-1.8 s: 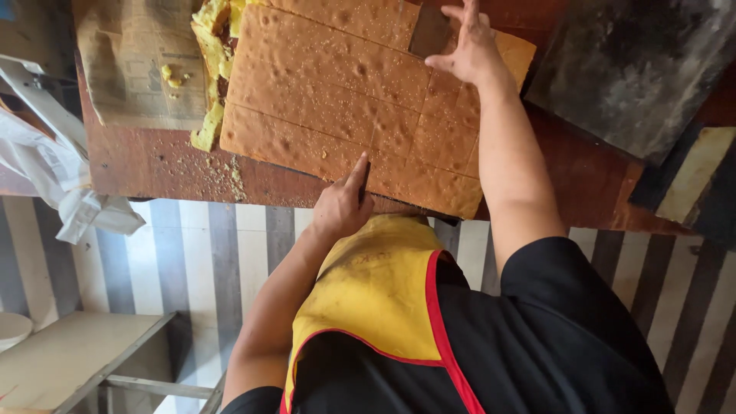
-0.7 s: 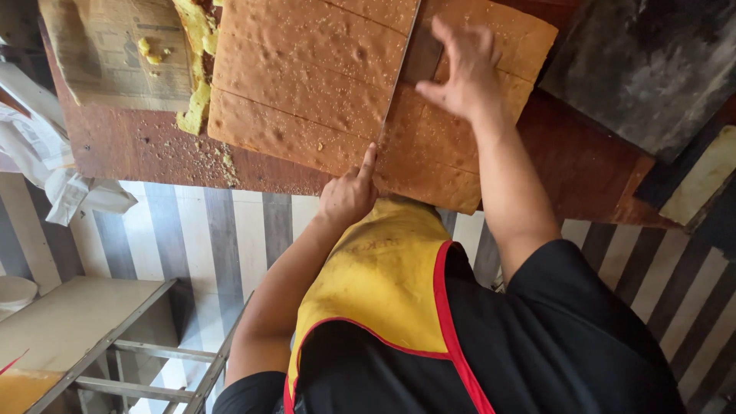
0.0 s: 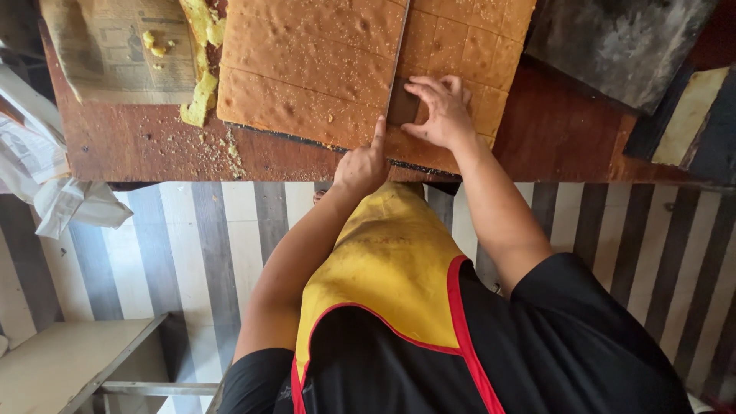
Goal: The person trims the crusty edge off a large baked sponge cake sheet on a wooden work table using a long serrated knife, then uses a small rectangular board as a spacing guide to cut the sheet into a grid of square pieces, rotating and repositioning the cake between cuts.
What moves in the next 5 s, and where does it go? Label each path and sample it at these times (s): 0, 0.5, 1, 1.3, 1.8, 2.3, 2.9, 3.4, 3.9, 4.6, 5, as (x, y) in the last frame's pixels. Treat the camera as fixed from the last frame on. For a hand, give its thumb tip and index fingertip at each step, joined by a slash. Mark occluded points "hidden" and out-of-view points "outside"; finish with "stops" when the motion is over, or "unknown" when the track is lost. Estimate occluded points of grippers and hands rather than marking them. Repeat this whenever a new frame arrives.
long serrated knife: (396, 69) (390, 89) (388, 37) (389, 24) (386, 36) (379, 44) (367, 68) (323, 25) (339, 18) (347, 27) (348, 39)
small brown rectangular board: (406, 102) (408, 84) outside outside outside (388, 101) (382, 85) (393, 62) outside outside (358, 87)
left hand: (384, 161)/(376, 117) (375, 183)/(369, 143) (364, 147)/(359, 102) (368, 130)/(364, 83) (363, 144)/(361, 100) (367, 154)/(359, 110) (348, 180)/(344, 136) (328, 147)/(315, 110) (326, 128)/(317, 86) (331, 132)/(324, 91) (337, 135)/(328, 93)
right hand: (404, 132)/(408, 85) (410, 117)/(413, 68) (411, 25)/outside (414, 22)/outside (412, 23)/outside (385, 130)/(390, 88) (380, 117)/(386, 77) (390, 95)/(405, 37) (380, 9)/outside (376, 12)/outside (358, 116)/(360, 69)

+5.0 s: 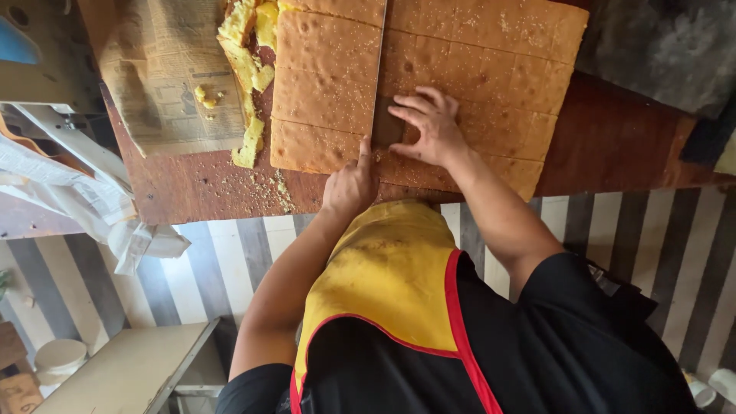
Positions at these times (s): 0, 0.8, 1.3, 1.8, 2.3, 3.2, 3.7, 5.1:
long serrated knife: (377, 80) (372, 114) (349, 72) (354, 48) (364, 44) (356, 80) (353, 107) (334, 66)
small brown rectangular board: (390, 123) (393, 99) (405, 38) (384, 2) (387, 4) (373, 116) (374, 98) (358, 1)
left hand: (374, 172)/(361, 134) (369, 201)/(360, 166) (354, 185)/(338, 147) (354, 158)/(340, 115) (356, 149)/(348, 108) (358, 178)/(343, 139) (351, 200)/(339, 162) (331, 168)/(321, 126)
right hand: (392, 151)/(391, 107) (395, 131)/(392, 87) (404, 73)/outside (386, 34)/outside (387, 38)/outside (375, 145)/(374, 103) (379, 132)/(381, 91) (364, 35)/outside

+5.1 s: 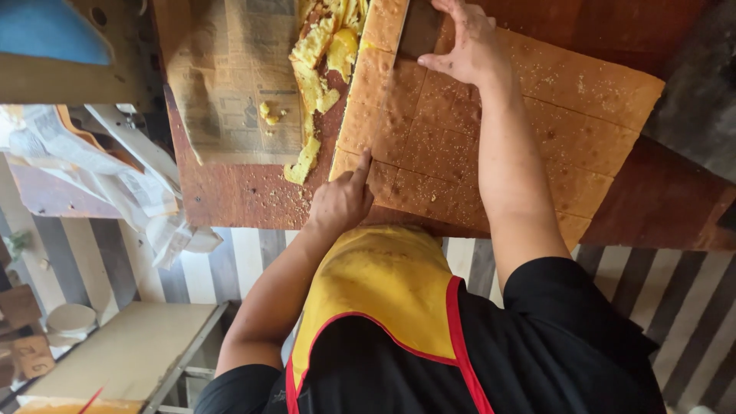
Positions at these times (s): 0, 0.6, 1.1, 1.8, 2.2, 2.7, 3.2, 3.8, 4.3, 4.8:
long serrated knife: (386, 92) (385, 96) (380, 116) (313, 168) (288, 242) (247, 161) (234, 135) (226, 123) (230, 121) (255, 152)
small brown rectangular board: (420, 33) (399, 117) (395, 139) (354, 189) (328, 189) (287, 187) stops
left hand: (366, 187)/(364, 147) (368, 190)/(363, 150) (365, 207)/(360, 167) (330, 243)/(316, 222) (303, 261)/(291, 247) (293, 245)/(279, 232) (290, 238)/(277, 224) (286, 236)/(273, 224) (286, 235)/(272, 223) (294, 233)/(276, 219)
right hand: (420, 65)/outside (397, 149)/(401, 107) (390, 172)/(395, 134) (353, 213)/(351, 183) (279, 327)/(273, 313) outside outside (367, 257)/(353, 263) outside outside

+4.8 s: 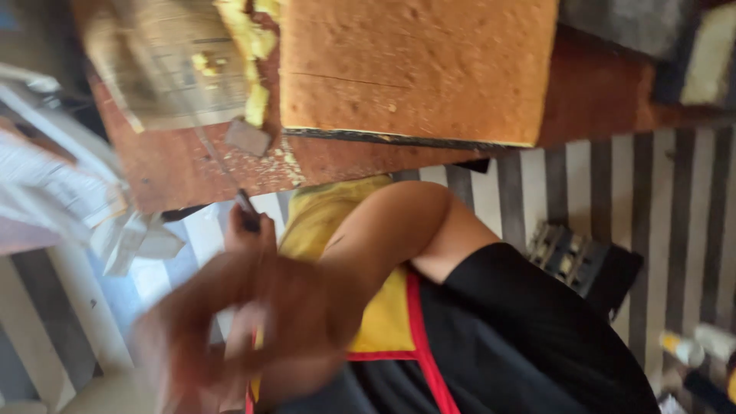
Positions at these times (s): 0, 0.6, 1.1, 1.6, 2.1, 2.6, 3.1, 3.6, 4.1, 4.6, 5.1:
long serrated knife: (201, 136) (257, 132) (253, 114) (475, 67) (468, 64) (475, 46) (471, 109) (434, 243) (424, 139) (454, 8) outside
left hand: (262, 215)/(241, 205) (298, 212)/(283, 201) (317, 212)/(301, 195) (450, 161)/(444, 130) (451, 152)/(440, 120) (467, 110)/(457, 70) (467, 162)/(452, 129) (425, 330)/(419, 307) (419, 222)/(417, 193) (435, 114)/(425, 81) (439, 89)/(428, 40)
right hand: (219, 311)/(236, 335) (311, 197)/(314, 215) (437, 136)/(429, 146) (478, 146)/(455, 151) (459, 152)/(459, 160) (443, 192)/(458, 144) (454, 153)/(474, 119) (467, 159)/(486, 110) (437, 162)/(456, 101) (425, 168)/(437, 106) (421, 165)/(435, 105)

